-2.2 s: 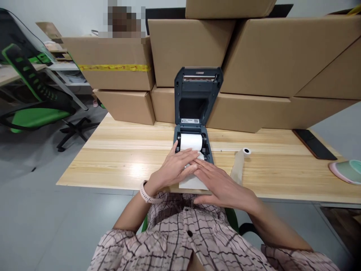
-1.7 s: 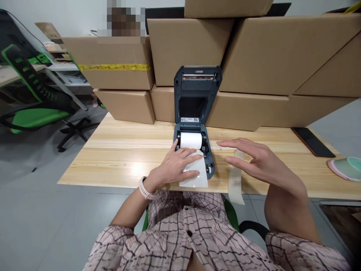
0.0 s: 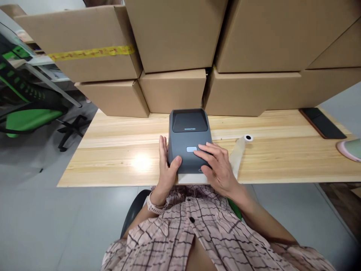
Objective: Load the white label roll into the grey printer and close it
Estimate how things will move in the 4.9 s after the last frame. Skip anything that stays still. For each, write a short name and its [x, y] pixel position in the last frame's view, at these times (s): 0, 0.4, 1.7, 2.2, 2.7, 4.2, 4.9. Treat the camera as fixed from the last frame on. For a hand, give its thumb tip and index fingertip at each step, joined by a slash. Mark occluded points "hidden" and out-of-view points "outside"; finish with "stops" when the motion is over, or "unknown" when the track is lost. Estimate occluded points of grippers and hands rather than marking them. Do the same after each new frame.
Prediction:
grey label printer: [190, 140] [190, 142] [191, 141] [190, 141] [192, 139] [189, 119] [189, 119]
large white label roll: hidden hidden hidden hidden hidden [238, 116] [227, 123]
left hand: [179, 155]/[161, 136] [182, 177]/[184, 192] [184, 182]/[185, 149] [169, 168]/[165, 150] [165, 169]/[167, 143] [173, 141]/[173, 121] [173, 141]/[174, 122]
right hand: [203, 168]/[194, 152] [201, 168]/[192, 149] [223, 166]/[213, 141] [209, 167]/[215, 144] [217, 171]/[220, 138] [234, 128]/[218, 86] [251, 138]/[242, 127]

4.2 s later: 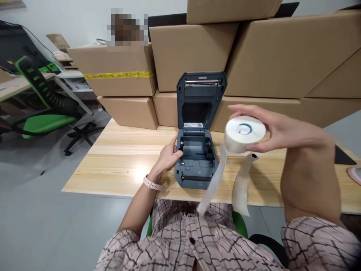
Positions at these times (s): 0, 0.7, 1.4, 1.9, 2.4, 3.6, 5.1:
grey label printer: [196, 134] [196, 134] [196, 134] [196, 134] [196, 134] [198, 144] [197, 154]
large white label roll: [244, 135] [236, 139] stops
small white paper roll: [253, 157] [253, 157] [192, 150] [192, 155] stops
left hand: [180, 153]/[180, 134] [180, 153]/[181, 134] [181, 152]/[180, 134] [185, 151]/[181, 134] [187, 150]/[182, 134] [164, 133]/[168, 130] [179, 188]/[178, 204]
right hand: [241, 146]/[225, 107] [257, 156]/[247, 144] [189, 155]/[184, 142] [203, 186]/[195, 177] [201, 186]/[195, 177] [240, 133]/[211, 117] [200, 179]/[196, 165]

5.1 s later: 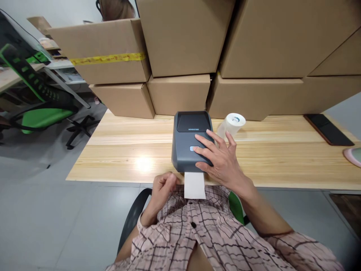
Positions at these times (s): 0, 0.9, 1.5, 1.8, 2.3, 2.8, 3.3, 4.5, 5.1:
grey label printer: [193, 141] [193, 121] stops
large white label roll: [234, 124] [234, 124] [234, 124] [234, 124] [234, 124] [234, 124] [232, 122] [191, 134] [191, 134]
small white paper roll: [191, 141] [191, 141] [190, 140] [189, 141] [261, 142] [253, 144] stops
left hand: [176, 173]/[176, 188] [186, 138]/[178, 119] [180, 139]/[173, 118] [179, 140]/[172, 118] [180, 139]/[174, 119] [180, 138]/[175, 119] [180, 139]/[174, 117] [178, 139]/[176, 120] [180, 137]/[177, 121]
right hand: [195, 163]/[192, 150] [215, 44]/[220, 22] [194, 138]/[187, 139] [192, 141]/[182, 139] [252, 150]/[251, 143] [254, 138]/[249, 121] [234, 123]/[221, 116] [186, 178]/[183, 159] [182, 184]/[182, 159]

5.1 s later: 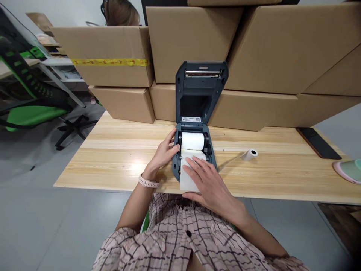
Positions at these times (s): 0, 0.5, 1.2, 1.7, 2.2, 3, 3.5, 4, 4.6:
grey label printer: [195, 126] [195, 126] [195, 148] [193, 150] [194, 149] [194, 150] [197, 146] [194, 126] [195, 126]
left hand: [181, 144]/[178, 128] [182, 144]/[178, 128] [175, 152]/[166, 131] [184, 163]/[169, 143] [188, 185]/[189, 201] [171, 173]/[169, 157] [165, 161]/[171, 141] [183, 147]/[177, 126] [178, 148]/[176, 131]
right hand: [182, 194]/[183, 167] [218, 151]/[217, 119] [222, 172]/[205, 150] [212, 170]/[200, 159] [212, 169]/[200, 159] [211, 176]/[210, 157] [231, 175]/[227, 145] [213, 84]/[227, 57] [189, 147]/[178, 122]

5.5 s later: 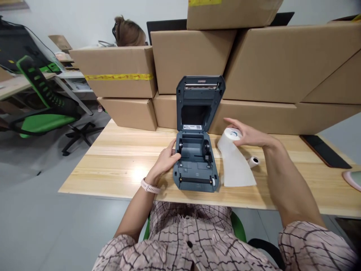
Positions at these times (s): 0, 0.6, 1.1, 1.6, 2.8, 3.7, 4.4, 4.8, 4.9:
grey label printer: [195, 134] [195, 134] [195, 134] [195, 134] [197, 154] [195, 156] [194, 156] [197, 156] [198, 153]
small white paper roll: [253, 162] [251, 160] [191, 153] [190, 156] hidden hidden hidden hidden hidden
left hand: [178, 156]/[179, 138] [179, 156]/[179, 138] [179, 155]/[180, 139] [185, 154]/[181, 138] [166, 143]/[167, 132] [188, 198]/[184, 212] [175, 186]/[173, 199] [171, 177]/[173, 155] [168, 164]/[170, 142]
right hand: [229, 144]/[223, 119] [251, 164]/[244, 156] [188, 156]/[184, 149] [200, 190]/[192, 182] [226, 169]/[207, 150] [212, 184]/[199, 165] [194, 180]/[195, 169] [220, 191]/[225, 160] [224, 182]/[231, 148]

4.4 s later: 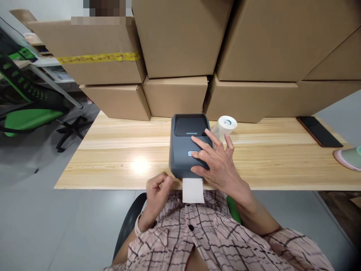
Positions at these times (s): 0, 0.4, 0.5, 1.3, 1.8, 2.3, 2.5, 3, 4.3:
grey label printer: [190, 145] [193, 144] [194, 141] [191, 122] stops
large white label roll: [226, 126] [226, 126] [226, 126] [226, 126] [226, 126] [226, 126] [226, 126] [226, 126] [190, 139]
small white paper roll: hidden hidden hidden [189, 143] [188, 144] [244, 147] [289, 158] [236, 145] hidden
left hand: [172, 176]/[171, 187] [166, 167]/[167, 145] [162, 154]/[163, 131] [183, 142]/[173, 120] [176, 145]/[174, 118] [177, 144]/[175, 119] [179, 144]/[176, 119] [180, 143]/[177, 120] [177, 144]/[173, 117]
right hand: [190, 168]/[191, 158] [216, 178]/[222, 146] [220, 169]/[228, 133] [191, 131]/[186, 132] [190, 141]/[183, 141] [229, 152]/[206, 134] [284, 158]/[277, 153] [238, 144]/[234, 137] [183, 149]/[181, 136]

